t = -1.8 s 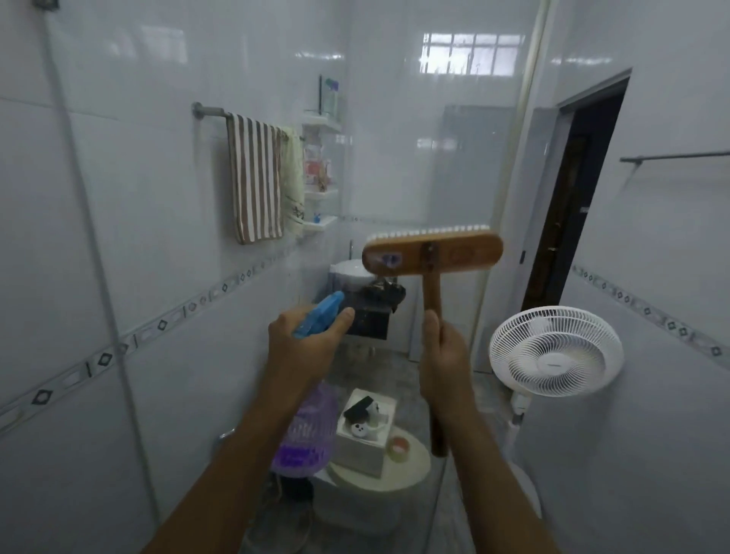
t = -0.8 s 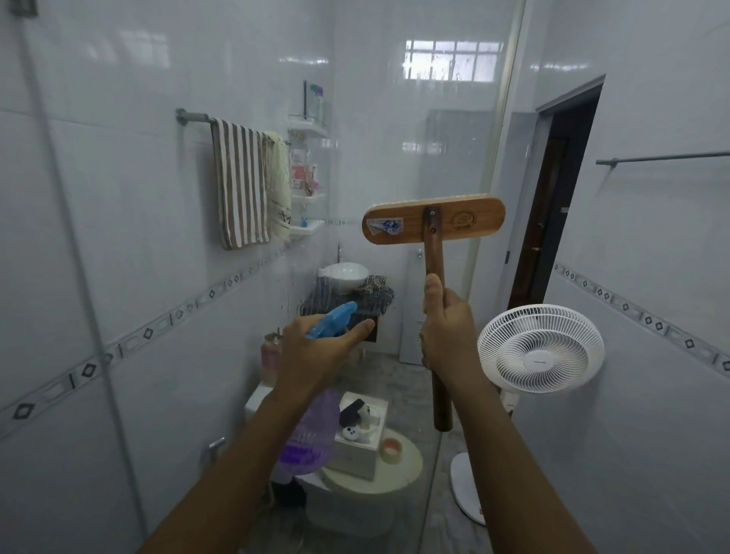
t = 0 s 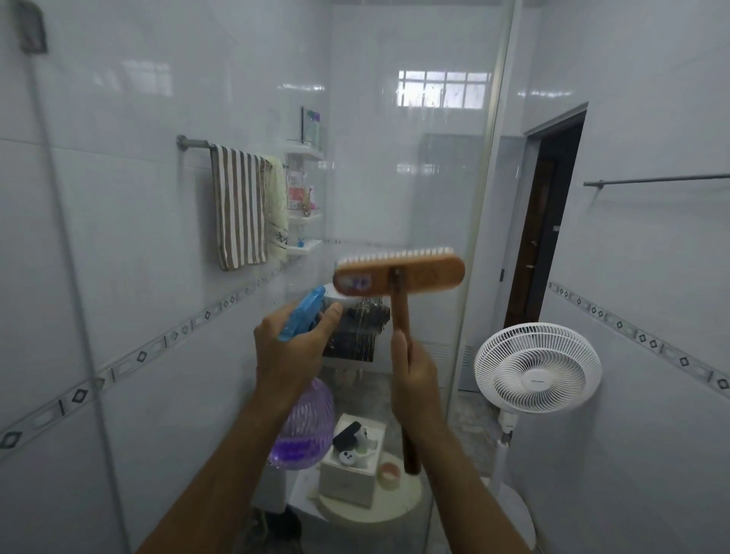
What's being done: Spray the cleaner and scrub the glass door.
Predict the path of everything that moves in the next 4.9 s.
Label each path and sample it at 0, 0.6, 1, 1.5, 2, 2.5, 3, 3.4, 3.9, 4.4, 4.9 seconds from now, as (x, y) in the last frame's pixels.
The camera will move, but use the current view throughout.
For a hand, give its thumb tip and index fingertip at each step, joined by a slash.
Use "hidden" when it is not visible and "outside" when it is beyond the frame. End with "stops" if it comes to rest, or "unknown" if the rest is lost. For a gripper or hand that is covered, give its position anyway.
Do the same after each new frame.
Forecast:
purple spray bottle with blue nozzle: (302, 406) (280, 377) (201, 336) (149, 308) (148, 309) (159, 302) (139, 297) (138, 324) (160, 392) outside outside
wooden T-shaped scrub brush: (399, 303) (377, 160) (324, 169) (263, 180) (272, 113) (259, 111) (224, 192) (234, 160) (247, 320) outside outside
left hand: (335, 306)/(324, 314) (315, 274)/(304, 284) (255, 227)/(238, 246) (209, 194)/(193, 214) (209, 201)/(186, 226) (214, 192)/(197, 219) (193, 186)/(183, 202) (197, 219)/(186, 233) (196, 297)/(192, 306) outside outside
right hand: (394, 335)/(383, 358) (374, 181)/(361, 221) (329, 194)/(318, 230) (273, 208)/(264, 245) (279, 133)/(275, 181) (268, 131)/(267, 180) (237, 217)/(237, 248) (247, 189)/(236, 214) (249, 355)/(241, 361) outside outside

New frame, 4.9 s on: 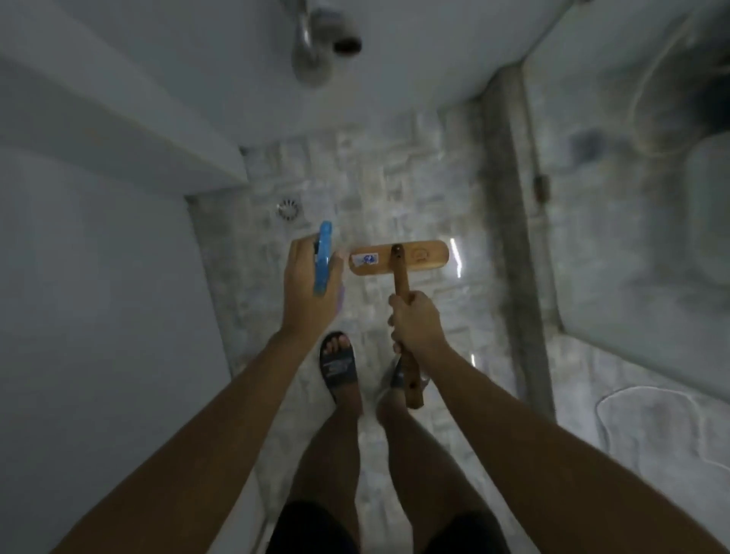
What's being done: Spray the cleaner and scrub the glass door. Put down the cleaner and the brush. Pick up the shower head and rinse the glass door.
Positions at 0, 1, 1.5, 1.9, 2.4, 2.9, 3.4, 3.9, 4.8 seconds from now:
purple spray bottle with blue nozzle: (331, 280) (322, 297) (297, 322) hidden hidden hidden hidden hidden hidden
wooden T-shaped scrub brush: (400, 278) (363, 276) (343, 305) hidden hidden hidden hidden hidden hidden
left hand: (334, 253)/(327, 250) (335, 314)/(317, 290) (305, 248)/(276, 206) unknown
right hand: (396, 296)/(395, 303) (364, 296)/(368, 293) (366, 211)/(365, 207) unknown

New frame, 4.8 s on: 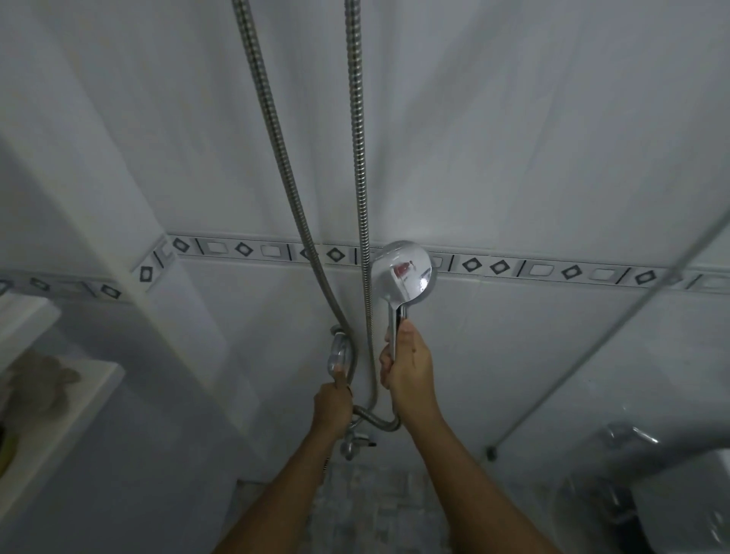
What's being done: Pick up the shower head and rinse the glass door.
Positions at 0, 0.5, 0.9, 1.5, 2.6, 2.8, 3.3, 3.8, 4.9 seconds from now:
chrome handheld shower head: (403, 280) (496, 252) hidden hidden hidden hidden hidden hidden hidden
flexible metal shower hose: (374, 419) (409, 394) (640, 295) hidden hidden hidden hidden hidden hidden
left hand: (338, 362)/(352, 402) (395, 333)/(386, 359) outside/(670, 334) unknown
right hand: (402, 325)/(382, 343) (469, 298)/(460, 315) outside unknown

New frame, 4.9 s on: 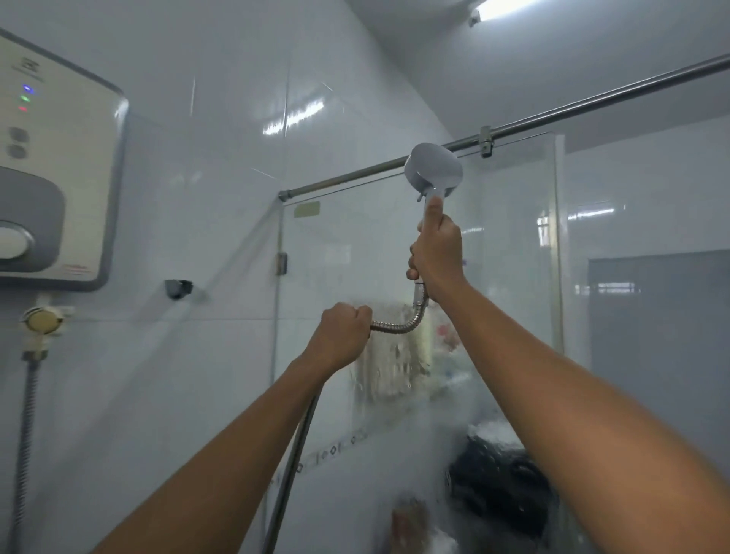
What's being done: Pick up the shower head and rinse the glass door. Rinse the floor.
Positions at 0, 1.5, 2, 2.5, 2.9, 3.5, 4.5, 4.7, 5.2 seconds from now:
chrome handheld shower head: (433, 176) (349, 290) (417, 378) (528, 486) (557, 448) outside hidden hidden hidden
flexible metal shower hose: (383, 327) (312, 420) outside outside outside outside hidden hidden hidden
left hand: (361, 309)/(361, 334) (294, 401)/(290, 426) (328, 522)/outside outside outside outside unknown
right hand: (438, 195)/(421, 232) (352, 308)/(343, 332) (422, 414)/(403, 443) (537, 532)/outside (570, 490)/(560, 532) outside unknown

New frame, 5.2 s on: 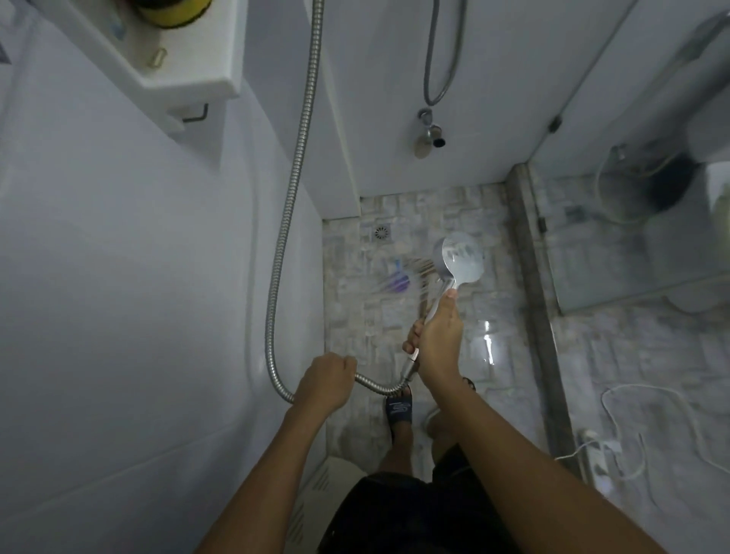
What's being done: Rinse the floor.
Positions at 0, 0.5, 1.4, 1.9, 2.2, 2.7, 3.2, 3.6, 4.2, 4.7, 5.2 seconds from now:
chrome handheld shower head: (459, 264) (635, 289) (527, 176) (423, 97) (464, 38) (518, 6) outside outside outside (662, 38) (663, 64)
flexible metal shower hose: (367, 383) (468, 372) (395, 307) (349, 263) (376, 216) (415, 176) (443, 151) (524, 128) (563, 145) (530, 158) (518, 182)
left hand: (348, 356)/(342, 386) (461, 336)/(442, 363) (375, 273)/(370, 308) (326, 241)/(327, 269) (352, 193)/(355, 221) (389, 156)/(394, 180) (421, 130)/(417, 161) (504, 117)/(500, 131) (543, 130)/(538, 141) (510, 135)/(506, 158) (501, 156)/(498, 181)
right hand: (452, 289)/(425, 310) (606, 317)/(564, 330) (509, 209)/(470, 236) (419, 135)/(392, 169) (458, 73)/(430, 116) (513, 36)/(474, 81) (562, 18)/(518, 56) (674, 15)/(625, 45) (712, 28)/(659, 64) (648, 64)/(606, 92) (646, 90)/(604, 116)

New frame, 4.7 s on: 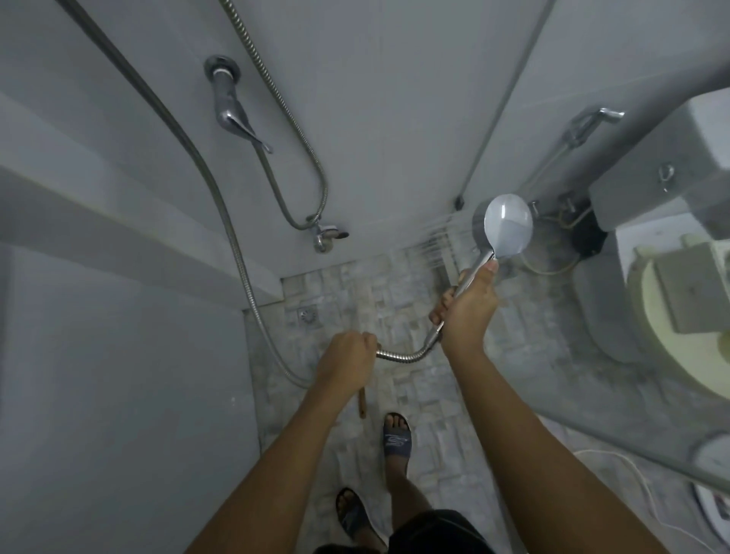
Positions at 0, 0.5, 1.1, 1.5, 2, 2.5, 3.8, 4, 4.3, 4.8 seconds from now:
chrome handheld shower head: (504, 230) (506, 274) (433, 418) (369, 518) (273, 528) (184, 526) (120, 502) (160, 508) (234, 534) outside
flexible metal shower hose: (389, 355) (377, 392) (306, 512) outside outside outside outside outside outside outside
left hand: (362, 331)/(364, 353) (352, 364)/(357, 388) (280, 484)/(278, 505) outside outside outside outside outside outside outside
right hand: (493, 262)/(457, 282) (491, 307)/(455, 325) (418, 449)/(383, 462) (346, 553)/(317, 542) outside outside (129, 545)/outside (161, 542)/outside outside outside

